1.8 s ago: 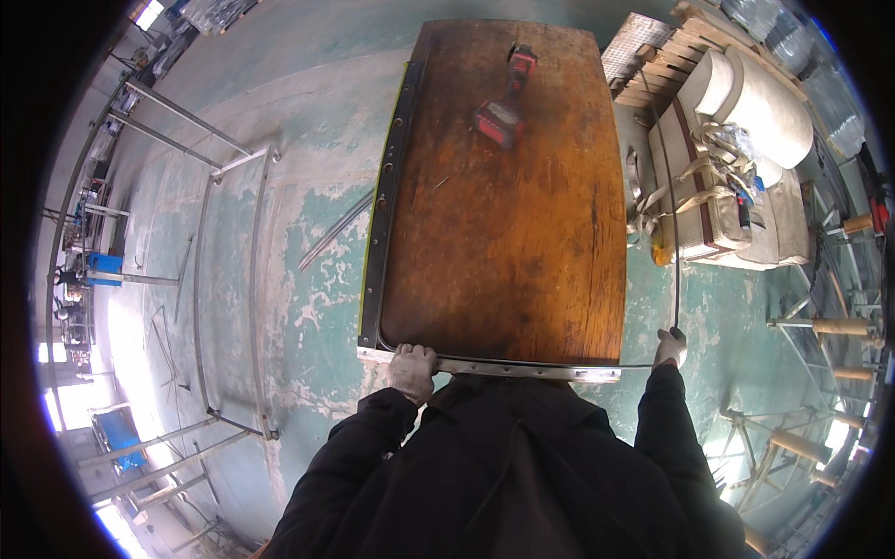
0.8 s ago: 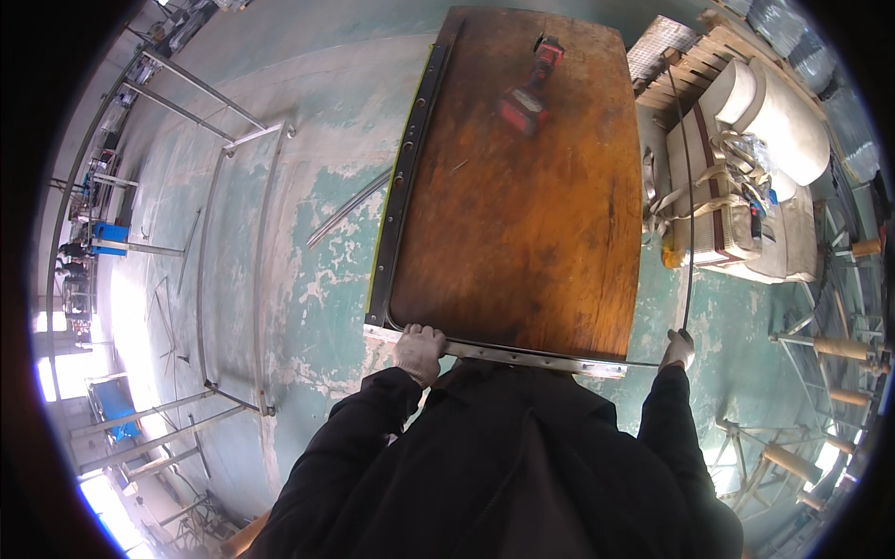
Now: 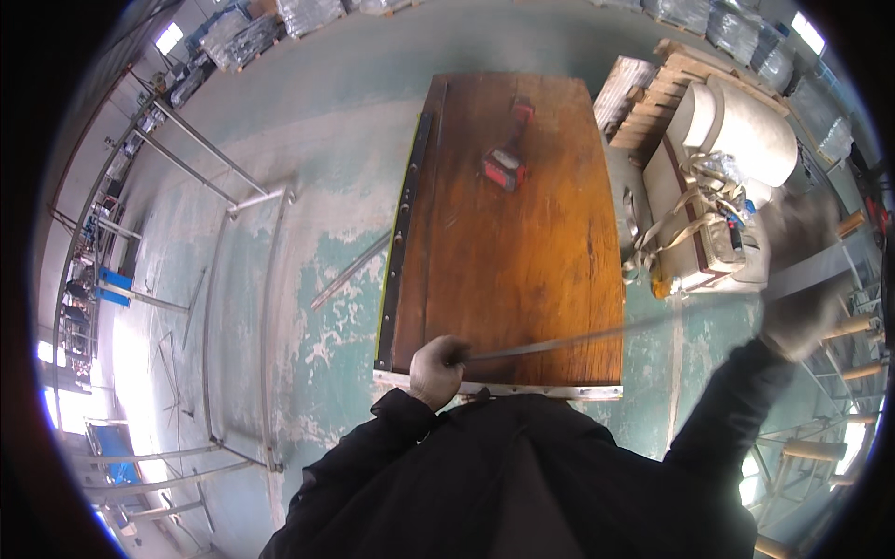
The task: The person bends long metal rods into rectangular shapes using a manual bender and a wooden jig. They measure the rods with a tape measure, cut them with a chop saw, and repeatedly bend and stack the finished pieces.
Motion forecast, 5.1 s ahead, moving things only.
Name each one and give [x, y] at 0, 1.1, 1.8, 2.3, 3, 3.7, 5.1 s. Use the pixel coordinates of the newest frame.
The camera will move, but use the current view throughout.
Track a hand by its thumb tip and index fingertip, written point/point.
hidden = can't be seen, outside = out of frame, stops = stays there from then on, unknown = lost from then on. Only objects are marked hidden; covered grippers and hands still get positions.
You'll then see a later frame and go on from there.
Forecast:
U-shaped bent metal rod: [573, 340] [518, 365] [540, 368] [535, 388] stops
left hand: [466, 355]/[466, 344] [404, 337]/[413, 339] [445, 371]/[442, 366] [452, 393]/[441, 382] stops
right hand: [797, 235]/[785, 200] [666, 314]/[666, 319] [667, 312]/[668, 314] [664, 361]/[666, 361] [665, 351]/[672, 348] stops

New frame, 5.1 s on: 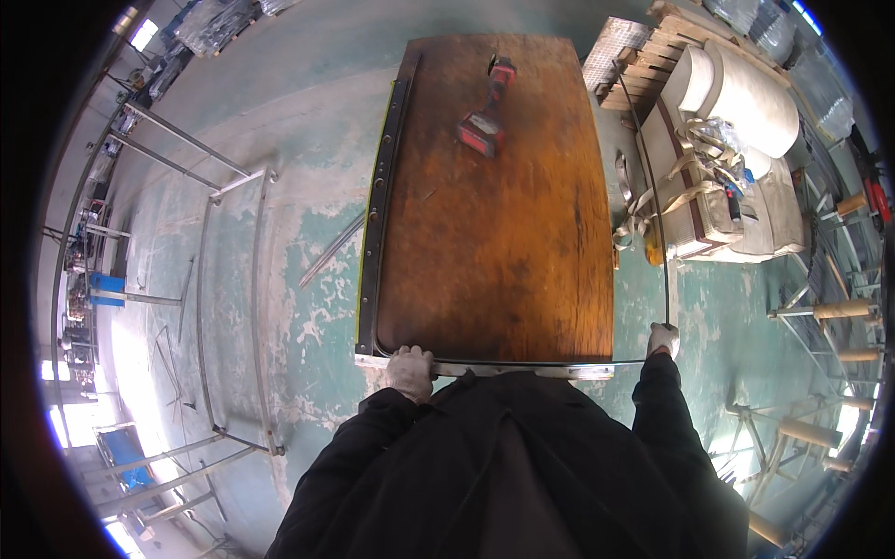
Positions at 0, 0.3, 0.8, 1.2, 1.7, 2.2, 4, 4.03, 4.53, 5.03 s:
U-shaped bent metal rod: [520, 363] [522, 361] [520, 361] [534, 361] [471, 350] [379, 382] [372, 525] [374, 525] [397, 551] [356, 556]
left hand: [430, 373]/[426, 365] [429, 372]/[427, 364] [429, 373]/[427, 363] [427, 365]/[426, 355] [367, 387]/[370, 377] [323, 470]/[321, 462] [491, 530]/[497, 525] [489, 533]/[495, 527] [491, 553]/[498, 551] [388, 533]/[392, 530]
right hand: [653, 324]/[660, 325] [654, 323]/[661, 323] [662, 316]/[662, 322] [704, 313]/[690, 321] [664, 241]/[653, 263] [424, 167]/[441, 183] [265, 545]/[271, 536] [271, 547]/[275, 537] outside outside

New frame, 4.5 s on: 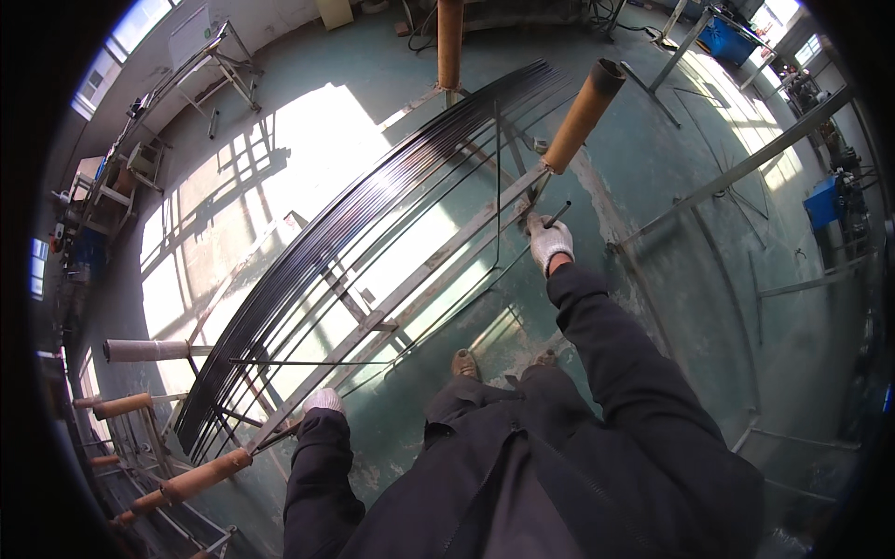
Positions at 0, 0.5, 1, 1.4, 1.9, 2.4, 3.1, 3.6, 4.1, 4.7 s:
U-shaped bent metal rod: [431, 333] [478, 303] [566, 214] hidden hidden hidden hidden hidden hidden hidden
left hand: [335, 405]/[330, 403] [455, 359]/[452, 357] [585, 231]/[576, 233] [633, 125]/[627, 129] [620, 77]/[615, 81] [626, 29]/[623, 32] outside outside outside [674, 4]/[674, 4]
right hand: [529, 213]/[532, 226] [506, 209]/[511, 199] [633, 190]/[628, 194] [691, 155]/[690, 161] [674, 173]/[678, 184] [663, 40]/[663, 45] [662, 20]/[663, 24] outside outside outside

